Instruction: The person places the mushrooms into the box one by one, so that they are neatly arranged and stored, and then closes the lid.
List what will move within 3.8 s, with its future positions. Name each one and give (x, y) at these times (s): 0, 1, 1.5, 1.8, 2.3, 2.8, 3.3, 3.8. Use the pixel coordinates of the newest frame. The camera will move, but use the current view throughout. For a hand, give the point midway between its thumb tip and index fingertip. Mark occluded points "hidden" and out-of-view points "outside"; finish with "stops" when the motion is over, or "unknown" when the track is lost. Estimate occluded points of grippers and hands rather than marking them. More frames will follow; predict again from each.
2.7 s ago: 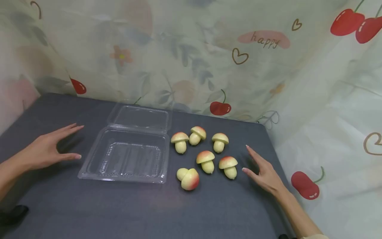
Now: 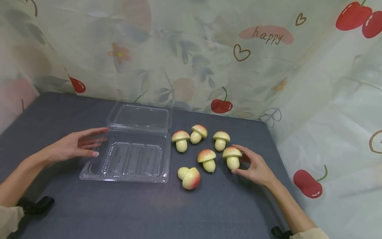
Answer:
yellow mushroom with reddish cap: (232, 157) (222, 142) (208, 138) (200, 135) (181, 134) (165, 135) (157, 136) (143, 136)
right hand: (231, 158) (221, 144) (207, 139) (199, 136) (181, 135) (166, 135) (157, 137) (144, 136)

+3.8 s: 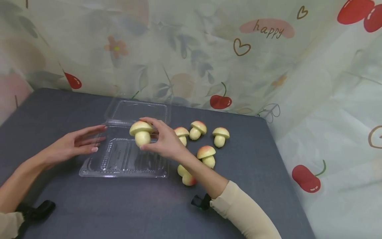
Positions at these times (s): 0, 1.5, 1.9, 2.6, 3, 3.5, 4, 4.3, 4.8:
yellow mushroom with reddish cap: (141, 133) (119, 139) (117, 141) (114, 141) (113, 146) stops
right hand: (143, 133) (120, 138) (119, 139) (118, 139) (119, 139) (125, 136) (137, 133) (147, 133) (168, 132)

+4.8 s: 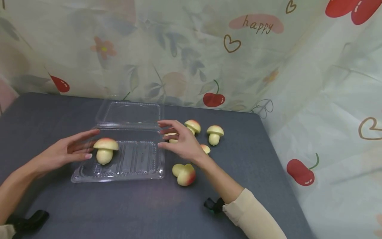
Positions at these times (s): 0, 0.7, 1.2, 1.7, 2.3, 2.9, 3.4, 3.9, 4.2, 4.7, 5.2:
yellow mushroom with reddish cap: (215, 134) (215, 134) (215, 134) (215, 134) (215, 134) (214, 135) (214, 134) (214, 132) (214, 129) (213, 128) (206, 126)
right hand: (160, 133) (189, 130) (203, 130) (212, 131) (213, 131) (212, 133) (212, 133) (212, 130) (212, 128) (211, 127) (205, 126)

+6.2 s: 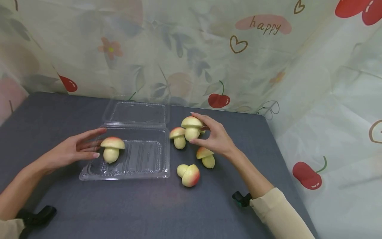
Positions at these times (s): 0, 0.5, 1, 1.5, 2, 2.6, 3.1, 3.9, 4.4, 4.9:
yellow mushroom with reddish cap: (192, 127) (177, 129) (165, 130) (154, 133) (146, 137) (139, 141) (136, 143) stops
right hand: (191, 128) (177, 129) (165, 130) (156, 132) (147, 136) (142, 139) (139, 141) (138, 143) (139, 141) (146, 135)

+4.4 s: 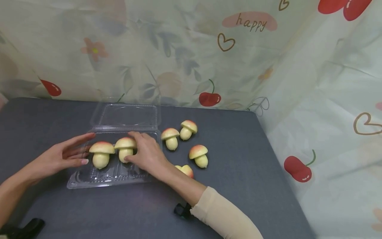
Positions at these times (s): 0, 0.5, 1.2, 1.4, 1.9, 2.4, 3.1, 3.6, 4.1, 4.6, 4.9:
yellow mushroom with reddish cap: (199, 155) (199, 155) (199, 155) (199, 155) (199, 155) (199, 155) (199, 155) (197, 154) (196, 152) (192, 147) (190, 144)
right hand: (130, 144) (136, 138) (158, 136) (164, 137) (177, 143) (190, 150) (199, 155) (198, 156) (197, 155) (196, 150) (194, 149)

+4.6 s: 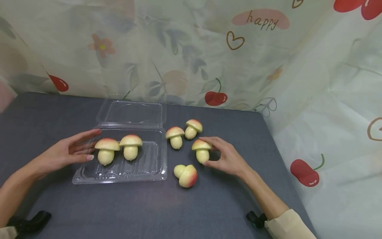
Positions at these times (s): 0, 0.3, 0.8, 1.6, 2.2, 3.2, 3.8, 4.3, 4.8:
yellow mushroom with reddish cap: (202, 151) (200, 148) (191, 143) (173, 138) (161, 135) (151, 141) (146, 148) stops
right hand: (201, 150) (199, 149) (190, 144) (174, 139) (163, 136) (152, 141) (152, 143) (151, 144) (154, 144)

